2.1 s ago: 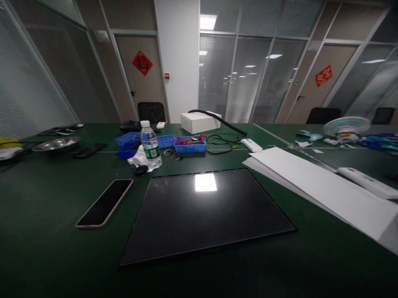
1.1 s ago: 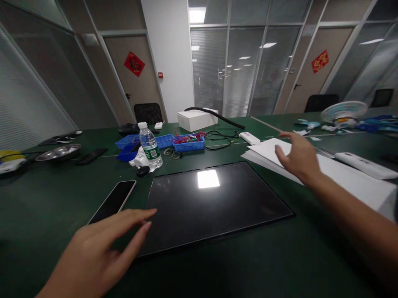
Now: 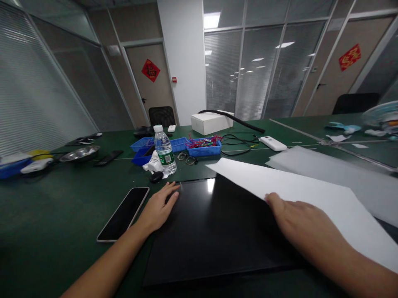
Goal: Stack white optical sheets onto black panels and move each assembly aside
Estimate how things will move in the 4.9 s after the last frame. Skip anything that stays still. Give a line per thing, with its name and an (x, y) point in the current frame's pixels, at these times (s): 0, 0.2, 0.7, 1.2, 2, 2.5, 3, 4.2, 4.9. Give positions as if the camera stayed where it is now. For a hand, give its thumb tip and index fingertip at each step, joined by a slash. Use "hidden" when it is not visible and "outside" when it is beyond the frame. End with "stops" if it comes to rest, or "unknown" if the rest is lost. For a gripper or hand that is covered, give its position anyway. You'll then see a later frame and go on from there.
opaque white sheet: (305, 199) (279, 198) (239, 225) (237, 222) stops
translucent optical sheet: (342, 178) (342, 178) (342, 178) (370, 187) (272, 226) (244, 220) (239, 221) hidden hidden
translucent optical sheet: hidden hidden hidden hidden (371, 187) (371, 187) (374, 194) (254, 225) (235, 233)
left hand: (179, 194)/(180, 187) (182, 195)/(183, 189) (187, 214)/(189, 196) (182, 207)/(176, 192) (176, 199)/(177, 192) (181, 207)/(178, 191) (179, 207)/(177, 194) (185, 210)/(179, 192) (181, 210)/(176, 195)
right hand: (286, 211)/(276, 208) (277, 222)/(260, 216) (276, 250)/(258, 231) (317, 180)/(324, 179) (265, 251)/(254, 242) (294, 193)/(285, 179) (320, 185)/(319, 186) (276, 227)/(263, 211) (286, 190)/(281, 182)

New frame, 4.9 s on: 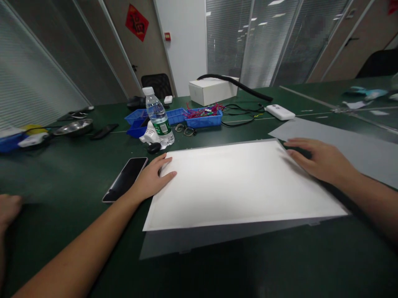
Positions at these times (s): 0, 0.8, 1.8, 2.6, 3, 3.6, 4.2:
black flat panel: hidden hidden hidden (253, 160) (250, 158) (246, 155) (247, 157)
opaque white sheet: (233, 182) (233, 182) (233, 182) (250, 157) (246, 156) stops
translucent optical sheet: (345, 149) (363, 151) (253, 179) (252, 155) (250, 153) (248, 151) (247, 151)
left hand: (176, 173)/(171, 159) (176, 173)/(172, 159) (178, 164)/(174, 155) (191, 145)/(186, 140) (186, 156)/(182, 148) (205, 193)/(189, 161) (203, 191)/(187, 179)
right hand: (290, 152)/(285, 145) (323, 139)/(327, 139) (250, 225)/(232, 204) (247, 191)/(227, 177) (299, 154)/(311, 138) (307, 154)/(325, 144) (297, 188)/(282, 159)

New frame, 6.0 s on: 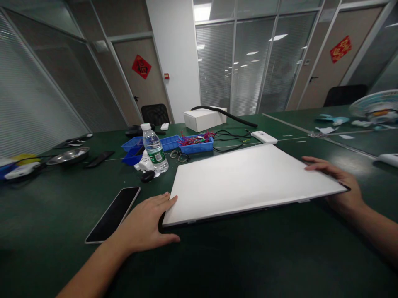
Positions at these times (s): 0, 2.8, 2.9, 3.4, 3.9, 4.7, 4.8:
black flat panel: (239, 184) hidden hidden (235, 217) (217, 192) stops
translucent optical sheet: (239, 180) hidden hidden (346, 176) (346, 176) (352, 174) (354, 176)
left hand: (176, 238)/(177, 198) (155, 203)/(159, 192) (155, 203)/(159, 192) (125, 189)/(140, 191) (164, 213)/(167, 192) (171, 211)/(169, 189) (172, 210)/(171, 188)

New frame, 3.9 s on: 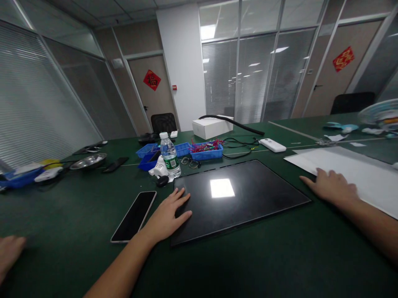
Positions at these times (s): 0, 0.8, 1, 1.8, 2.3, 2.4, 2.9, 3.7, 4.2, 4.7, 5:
translucent optical sheet: hidden hidden hidden hidden (361, 175) (361, 175) (361, 175) (361, 175) (356, 174) (327, 185) (266, 189)
translucent optical sheet: (354, 175) (363, 178) (365, 179) (338, 193) (301, 190) (276, 187) (258, 187) (248, 186) (245, 187) (245, 187) hidden
left hand: (191, 211)/(190, 194) (195, 210)/(190, 191) (196, 209)/(192, 190) (190, 197)/(187, 189) (191, 199)/(186, 190) (192, 198)/(187, 189) (190, 200)/(187, 188) (187, 199)/(187, 189) (196, 209)/(194, 192) (195, 210)/(192, 193) (193, 203)/(192, 194)
right hand: (301, 172)/(312, 169) (320, 177)/(326, 180) (326, 179)/(325, 180) (275, 190)/(275, 177) (262, 214)/(255, 204) (262, 225)/(250, 213) (270, 207)/(259, 185) (287, 182)/(284, 176) (321, 175)/(329, 180) (287, 190)/(280, 186) (264, 217)/(252, 205)

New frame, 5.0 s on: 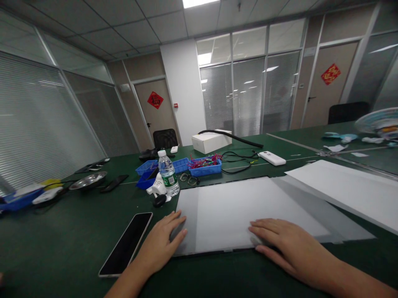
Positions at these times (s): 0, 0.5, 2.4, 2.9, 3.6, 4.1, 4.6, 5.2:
translucent optical sheet: hidden hidden (347, 188) (345, 213) (258, 212) (242, 212) (237, 213) (237, 213)
translucent optical sheet: (258, 215) (253, 215) (237, 214) (237, 214) hidden hidden hidden hidden
left hand: (186, 230)/(186, 218) (186, 229)/(185, 217) (192, 258)/(185, 217) (196, 257)/(188, 218) (196, 254)/(187, 218) (193, 244)/(184, 217) (191, 238)/(184, 213) (194, 263)/(194, 220)
right hand: (261, 247)/(249, 232) (276, 215)/(273, 211) (315, 193)/(323, 195) (301, 206)/(294, 198) (285, 209)/(285, 206) (274, 231)/(265, 216) (277, 245)/(260, 221) (278, 237)/(263, 220)

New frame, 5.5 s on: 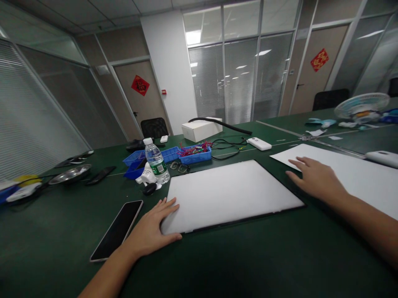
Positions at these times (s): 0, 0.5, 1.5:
opaque white sheet: (342, 174) (344, 175) (233, 195)
right hand: (287, 173)/(290, 162) (304, 171)/(307, 176) (262, 193)/(255, 188)

